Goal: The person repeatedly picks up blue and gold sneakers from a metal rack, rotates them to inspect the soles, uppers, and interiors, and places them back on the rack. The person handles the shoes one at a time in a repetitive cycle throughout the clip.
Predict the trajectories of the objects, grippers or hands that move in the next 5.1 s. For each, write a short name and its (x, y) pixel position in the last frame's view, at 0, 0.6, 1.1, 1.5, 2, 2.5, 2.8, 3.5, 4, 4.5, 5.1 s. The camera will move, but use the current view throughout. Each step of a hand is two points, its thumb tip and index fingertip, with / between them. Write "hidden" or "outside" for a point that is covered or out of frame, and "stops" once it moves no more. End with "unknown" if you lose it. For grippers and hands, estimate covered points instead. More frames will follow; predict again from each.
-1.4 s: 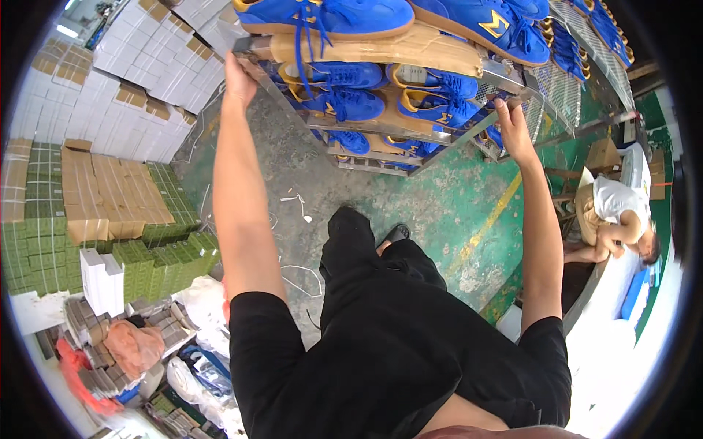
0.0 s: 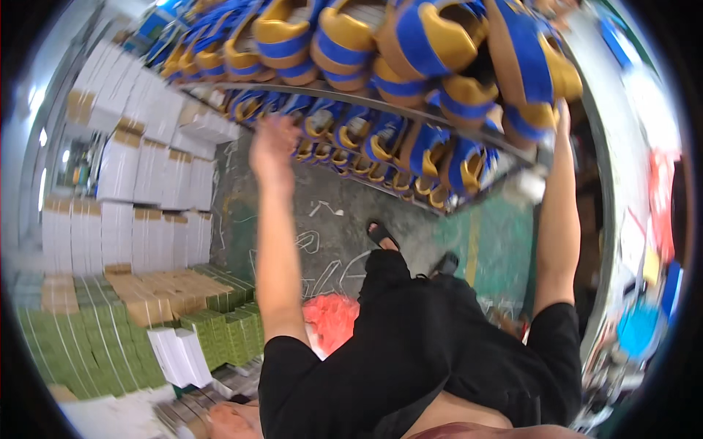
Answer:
metal rack of blue and gold sneakers: (368, 110) (432, 195) (450, 208) (587, 233) (609, 198) (624, 202) (635, 213) (657, 263) (413, 185) stops
left hand: (262, 126)/(278, 117) (304, 172)/(340, 157) (366, 301)/(399, 275) (397, 347)/(402, 293) (442, 286)/(451, 238) (500, 198)/(496, 166) (535, 235)/(522, 193) (525, 367)/(530, 343) (525, 360)/(523, 364) (550, 307)/(546, 297) (553, 341)/(545, 342)
right hand: (564, 86)/(546, 79) (636, 205)/(622, 193) (645, 227)/(635, 209) (658, 236)/(652, 219) (666, 204)/(657, 204) (674, 213)/(665, 208) unknown

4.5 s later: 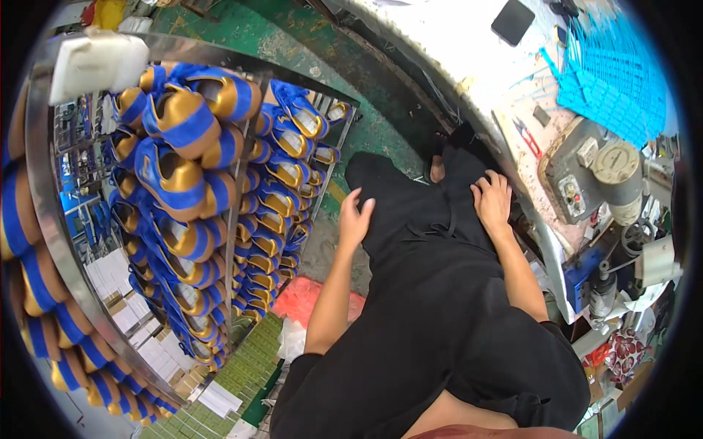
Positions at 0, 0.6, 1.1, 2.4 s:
left hand: (370, 202)/(361, 192) (397, 248)/(391, 254) (398, 233)/(393, 234) (368, 195)/(371, 195)
right hand: (477, 191)/(482, 184) (475, 192)/(483, 196) (474, 237)/(486, 244) (467, 221)/(491, 229)

